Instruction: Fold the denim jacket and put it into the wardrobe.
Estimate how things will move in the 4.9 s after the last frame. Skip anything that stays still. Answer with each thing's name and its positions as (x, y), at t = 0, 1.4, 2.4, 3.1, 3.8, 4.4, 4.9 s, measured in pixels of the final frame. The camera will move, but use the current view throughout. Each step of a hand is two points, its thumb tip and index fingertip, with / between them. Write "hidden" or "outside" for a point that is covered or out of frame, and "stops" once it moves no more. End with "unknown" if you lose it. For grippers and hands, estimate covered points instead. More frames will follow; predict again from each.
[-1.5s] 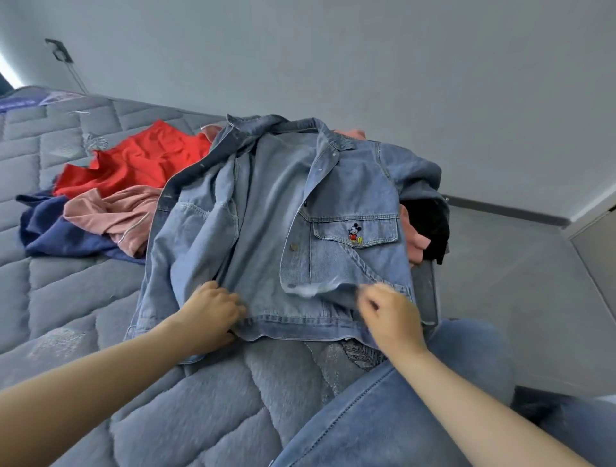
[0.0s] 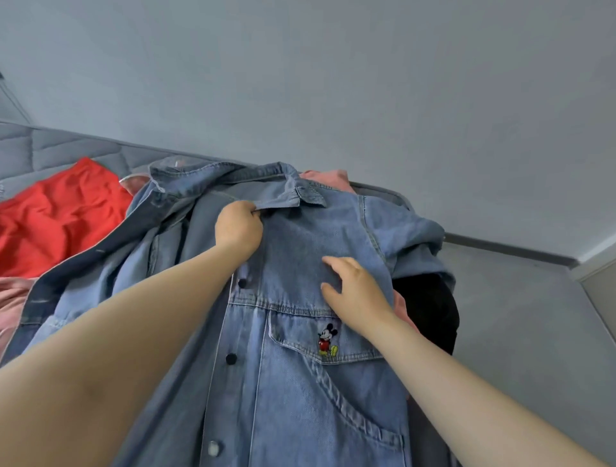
blue denim jacket: (241, 313) (220, 339) (162, 364) (273, 357) (194, 407) (209, 371) (165, 417)
left hand: (248, 214)/(250, 226) (139, 372)/(149, 350) outside outside/(121, 411) outside outside outside
right hand: (321, 279)/(323, 252) (265, 356)/(261, 331) (188, 407)/(183, 380) (243, 421)/(290, 372) outside (114, 422)/(136, 382) outside/(201, 397)

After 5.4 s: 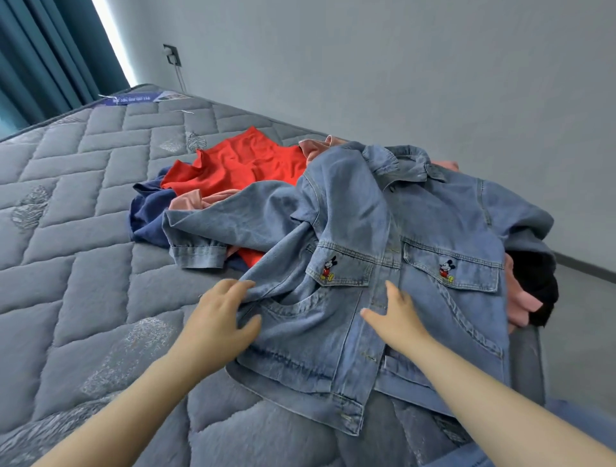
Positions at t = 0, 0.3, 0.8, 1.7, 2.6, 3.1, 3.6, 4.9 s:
blue denim jacket: (371, 270) (377, 269) (369, 261) (364, 245) (369, 253) (371, 258) (368, 255) (374, 239)
left hand: (256, 315)/(254, 279) (296, 280)/(290, 261) (264, 290)/(261, 288) (252, 250)/(242, 258) (245, 301)/(224, 295) (243, 310)/(216, 294) (225, 210)/(219, 229) (279, 144)/(266, 151)
right hand: (360, 307)/(384, 278) (361, 270)/(367, 248) (327, 193)/(327, 186) (332, 169)/(347, 165) (353, 337)/(360, 341) (355, 339)/(374, 349) (321, 271)/(325, 276) (356, 216)/(355, 210)

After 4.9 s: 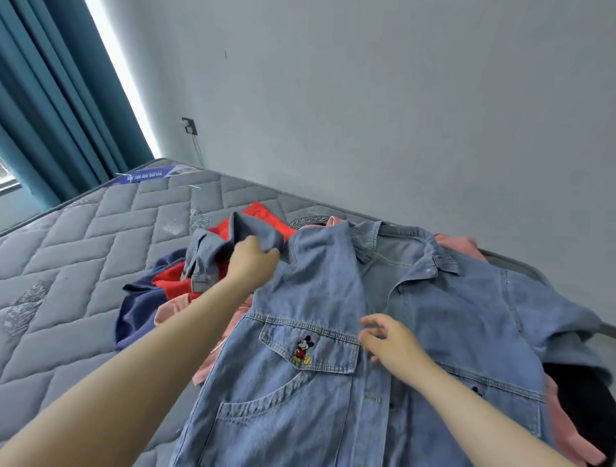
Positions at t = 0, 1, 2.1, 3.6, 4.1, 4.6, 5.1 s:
blue denim jacket: (380, 356) (375, 354) (377, 351) (378, 356) (384, 350) (400, 345) (429, 339)
left hand: (270, 250)/(258, 255) (316, 310)/(297, 293) (319, 309)/(297, 292) (318, 311)/(297, 293) (369, 310)/(343, 288) (520, 326)/(517, 305) (523, 330)/(507, 298)
right hand: (357, 334)/(356, 323) (363, 244)/(368, 250) (360, 231)/(365, 231) (389, 257)/(399, 263) (474, 308)/(475, 304) (569, 362)/(560, 364) outside

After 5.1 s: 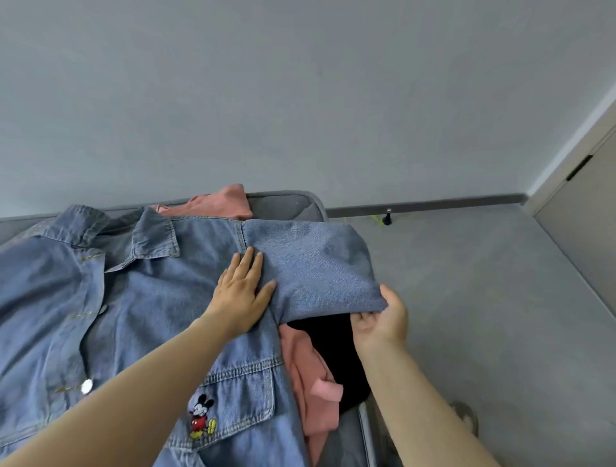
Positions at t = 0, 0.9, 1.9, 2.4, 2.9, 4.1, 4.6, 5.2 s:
blue denim jacket: (130, 371) (92, 431) outside outside (41, 459) (69, 424) (61, 428) (82, 412)
left hand: (272, 279)/(257, 248) (386, 316)/(368, 242) (151, 323)/(171, 315) (84, 384)/(88, 377) (216, 333)/(195, 345) (113, 291)/(85, 317) (77, 359)/(58, 355) (44, 335)/(11, 339)
right hand: (373, 286)/(366, 281) (553, 231)/(533, 230) (291, 294)/(297, 282) (189, 443)/(176, 426) (291, 378)/(278, 360) (236, 362)/(244, 334) (199, 353)/(209, 312) (176, 357)/(200, 308)

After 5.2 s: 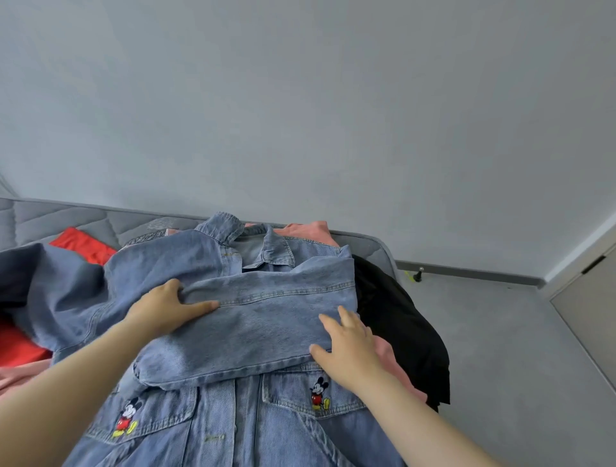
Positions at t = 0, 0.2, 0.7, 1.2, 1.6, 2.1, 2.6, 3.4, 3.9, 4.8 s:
blue denim jacket: (226, 371) (223, 376) (225, 374) (219, 376) (209, 382) (206, 383) (202, 381) (200, 381) (200, 382) (215, 380)
left hand: (219, 303)/(183, 302) (184, 340)/(152, 327) (180, 307)/(144, 286) (195, 306)/(195, 296) (83, 356)/(88, 358) (45, 345)/(44, 365) (66, 305)/(48, 298) (120, 374)/(129, 338) (129, 374)/(132, 351) (156, 343)/(141, 323)
right hand: (311, 340)/(322, 309) (294, 335)/(302, 301) (249, 336)/(260, 297) (234, 340)/(247, 305) (161, 355)/(171, 319) (141, 368)/(155, 325) (152, 353)/(155, 332) (90, 292)/(84, 277) (31, 288)/(38, 291) (173, 291)/(184, 277)

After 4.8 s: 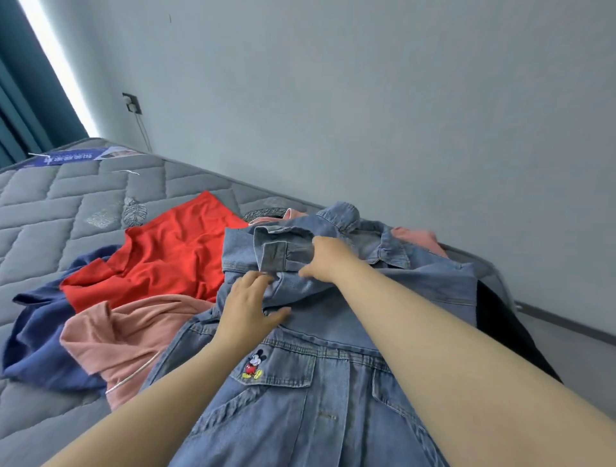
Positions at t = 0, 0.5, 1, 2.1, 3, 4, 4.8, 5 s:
blue denim jacket: (332, 361) (335, 360) (333, 360) (345, 359) (341, 357) (340, 351) (342, 344) (348, 352)
left hand: (285, 311)/(274, 290) (301, 347)/(295, 342) (303, 346)/(299, 316) (357, 335)/(354, 289) (351, 297)/(332, 259) (335, 288)/(317, 216) (314, 254)/(310, 237) (305, 254)/(306, 231)
right hand: (305, 268)/(314, 257) (348, 281)/(342, 280) (331, 297)/(326, 296) (461, 310)/(473, 282) (427, 298)/(423, 276) (391, 312)/(415, 246) (435, 299)/(450, 298) (452, 308)/(472, 308)

